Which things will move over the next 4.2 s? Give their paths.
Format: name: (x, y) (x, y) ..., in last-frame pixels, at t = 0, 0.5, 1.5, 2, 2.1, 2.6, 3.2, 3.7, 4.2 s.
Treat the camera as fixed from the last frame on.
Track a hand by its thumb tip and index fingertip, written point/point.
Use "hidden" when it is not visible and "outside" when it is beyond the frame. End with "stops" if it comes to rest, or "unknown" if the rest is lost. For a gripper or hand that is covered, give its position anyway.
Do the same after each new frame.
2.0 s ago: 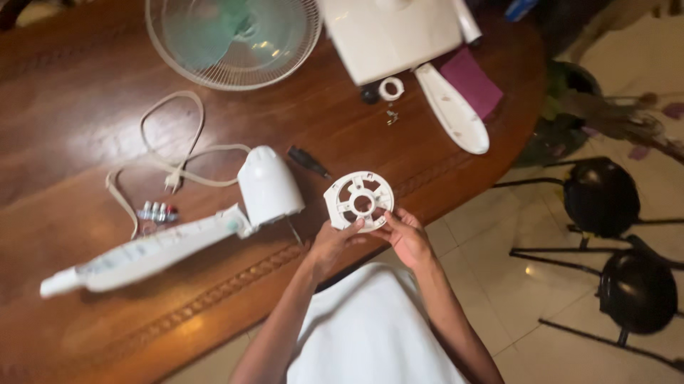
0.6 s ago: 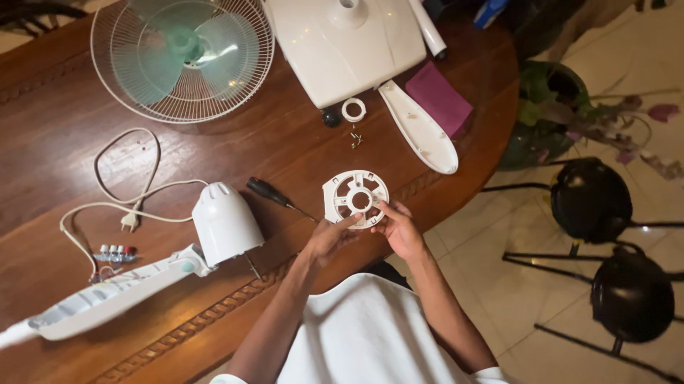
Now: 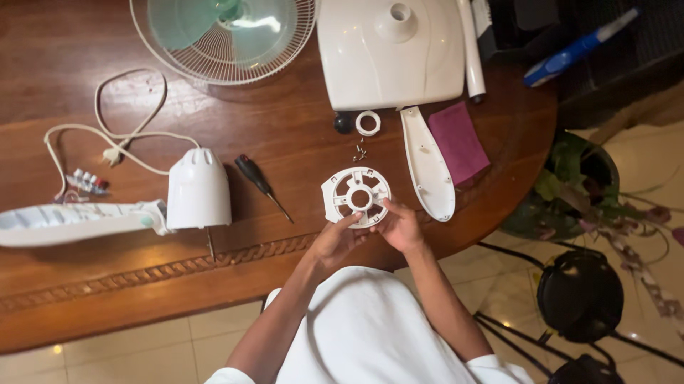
round white slotted plastic plate: (357, 197) (356, 192) (351, 176) (391, 179) (380, 178) (384, 188) (381, 189) (388, 190) (378, 193)
left hand: (360, 215)/(366, 207) (357, 210)/(366, 199) (335, 161)/(360, 152) (335, 157)/(369, 147) (345, 162)/(378, 151) (368, 170)/(393, 169) (377, 174)/(400, 175) (379, 173)/(402, 170) (361, 180)/(386, 174)
right hand: (388, 199)/(374, 193) (385, 198)/(374, 184) (358, 210)/(387, 157) (364, 212)/(410, 163) (355, 213)/(391, 163) (359, 217)/(398, 170) (363, 220)/(405, 176) (366, 219)/(416, 176) (356, 231)/(406, 190)

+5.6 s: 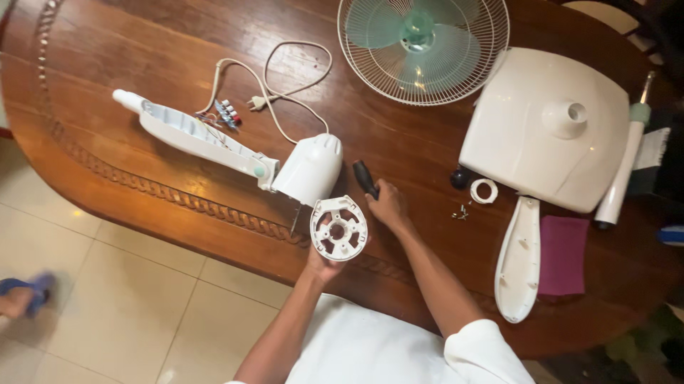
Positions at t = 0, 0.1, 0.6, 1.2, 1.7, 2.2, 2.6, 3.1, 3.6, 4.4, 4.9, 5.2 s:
round white slotted plastic plate: (339, 229) (342, 231) (333, 252) (206, 276) (175, 297) (184, 265) (305, 270) (363, 245) (353, 252) (352, 210) (392, 191) (397, 194)
black-handled screwdriver: (370, 187) (380, 192) (393, 207) (382, 205) (382, 205) (382, 205) (382, 205) (382, 205) (382, 205) (411, 195) (498, 273) (469, 273)
left hand: (326, 218)/(344, 212) (330, 219)/(354, 215) (300, 241)/(349, 230) (161, 286)/(204, 250) (128, 306)/(177, 270) (132, 269)/(190, 236) (290, 270)/(311, 256) (363, 252)/(358, 234) (361, 261)/(352, 244) (338, 215)/(342, 203) (398, 212)/(397, 192) (402, 214)/(401, 197)
right hand: (365, 195)/(376, 187) (376, 199)/(387, 196) (382, 211)/(399, 199) (268, 219)/(271, 213) (278, 201)/(275, 197) (301, 266)/(301, 257) (426, 325)/(432, 319) (441, 254)/(447, 246) (461, 209)/(466, 200) (400, 197)/(405, 198) (475, 248)/(466, 243) (450, 248)/(442, 243)

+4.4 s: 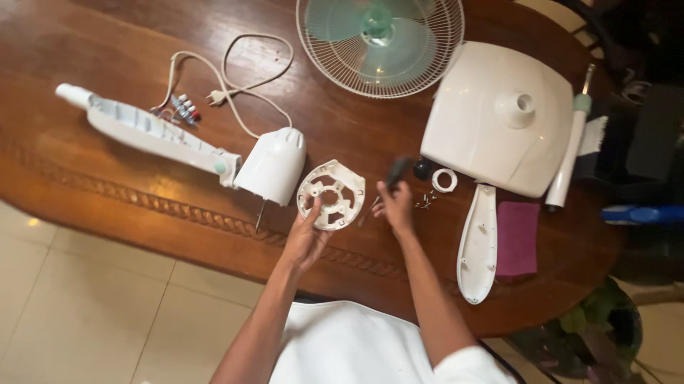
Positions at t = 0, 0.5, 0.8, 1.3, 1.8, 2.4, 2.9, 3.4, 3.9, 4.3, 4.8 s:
round white slotted plastic plate: (331, 196) (371, 176) (376, 180) (379, 183) (363, 197) (329, 204) (321, 202) (342, 200) (350, 196) (355, 202) (401, 209)
black-handled screwdriver: (391, 183) (472, 251) (444, 252) (430, 257) (413, 248) (401, 214) (374, 201) (376, 203) stops
left hand: (317, 201)/(321, 189) (376, 197)/(376, 178) (381, 199)/(380, 183) (386, 202)/(384, 186) (370, 212)/(368, 196) (336, 221)/(332, 203) (328, 217)/(325, 201) (344, 214)/(348, 203) (323, 205)/(346, 205) (348, 222)/(353, 216) (337, 218)/(340, 218)
right hand: (381, 185)/(385, 187) (451, 228)/(442, 223) (426, 229)/(419, 224) (414, 231)/(411, 227) (395, 227)/(390, 227) (390, 215)/(394, 230) (367, 206)/(380, 199) (362, 206)/(366, 194) (368, 206)/(369, 197) (368, 215)/(367, 209) (401, 227)/(400, 217)

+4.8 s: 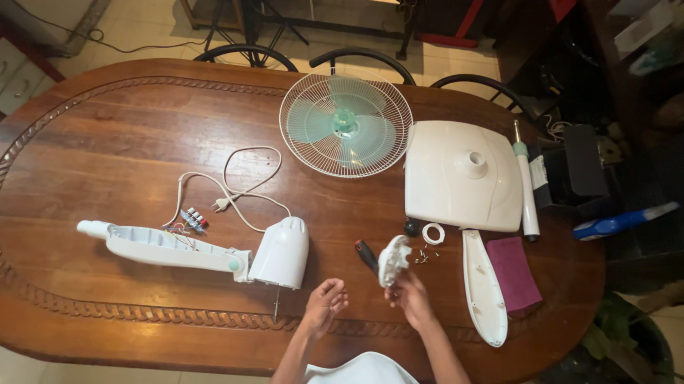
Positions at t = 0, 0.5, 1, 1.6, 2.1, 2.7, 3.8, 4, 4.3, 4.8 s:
round white slotted plastic plate: (393, 261) (461, 300) (470, 349) (454, 331) (427, 315) (441, 313) (443, 320) (432, 323) (433, 299) (437, 300)
left hand: (339, 283)/(341, 283) (364, 294)/(364, 290) (431, 250)/(428, 253) (437, 253)/(435, 246) (434, 281)/(420, 278) (457, 315)/(447, 291) (445, 320)/(438, 308) (436, 327)/(429, 314) (422, 339)/(415, 329) (390, 344)/(392, 339)
right hand: (398, 277)/(394, 269) (456, 308)/(454, 309) (470, 354)/(468, 349) (467, 334)/(470, 329) (449, 325)/(451, 312) (478, 354)/(477, 336) (474, 355)/(477, 322) (463, 347)/(463, 332) (457, 314)/(457, 308) (446, 328)/(442, 319)

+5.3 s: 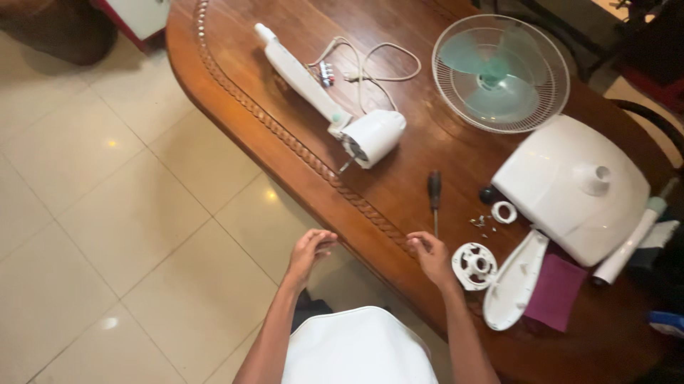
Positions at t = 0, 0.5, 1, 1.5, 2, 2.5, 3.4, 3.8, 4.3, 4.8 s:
white dome-shaped motor housing: (375, 137) (375, 137) (377, 133) (389, 134) (387, 125) (395, 123) (431, 184) (399, 200) (378, 248) (402, 289)
white fan neck with motor: (302, 81) (302, 81) (302, 81) (315, 80) (313, 73) (310, 78) (311, 85) (306, 98) stops
left hand: (322, 235)/(329, 235) (269, 205)/(278, 207) (320, 144)/(318, 144) (370, 111)/(349, 124) (363, 109)/(346, 119) (358, 111)/(342, 123) (346, 142)/(326, 154) (366, 150)/(365, 140) (370, 223)/(389, 220) (389, 275)/(408, 265)
right hand: (413, 240)/(408, 237) (356, 191)/(361, 184) (381, 123)/(421, 132) (386, 119)/(415, 124) (385, 111)/(414, 119) (394, 107)/(423, 116) (436, 176)/(464, 187) (401, 196)/(431, 204) (378, 251)/(406, 269) (405, 296)/(433, 308)

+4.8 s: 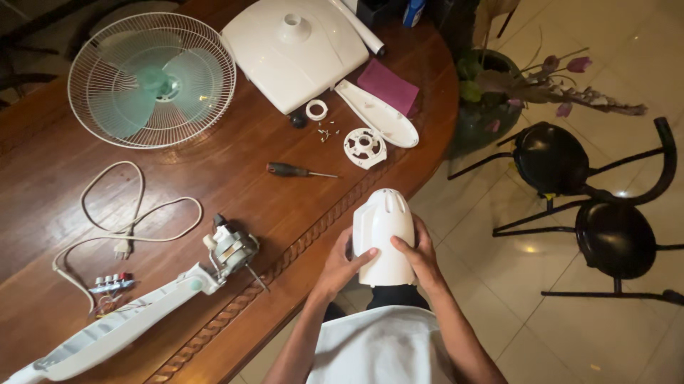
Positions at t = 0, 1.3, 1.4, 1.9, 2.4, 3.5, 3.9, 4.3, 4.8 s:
round white slotted plastic plate: (364, 147) (364, 147) (364, 147) (364, 147) (364, 147) (364, 147) (364, 147) (364, 147) (389, 135)
white dome-shaped motor housing: (384, 238) (370, 197) (369, 196) (373, 176) (372, 177) (359, 158) (346, 161) (344, 151) (365, 123)
long oval white plastic cover: (377, 115) (377, 119) (379, 117) (412, 84) (411, 100) (388, 61) (383, 74) (387, 67) (387, 67)
left hand: (373, 253)/(359, 230) (359, 203)/(354, 197) (358, 202)/(356, 198) (364, 183)/(356, 177) (365, 185)/(357, 180) (353, 164)/(340, 163) (340, 165)/(330, 168) (346, 157)/(321, 158) (386, 134)/(336, 116)
right hand: (394, 240)/(401, 212) (419, 144)/(414, 134) (422, 138)/(420, 129) (469, 93)/(461, 92) (461, 105)/(456, 106) (429, 20)/(431, 15) (404, 33)/(404, 18) (380, 84)/(382, 67) (401, 116)/(386, 112)

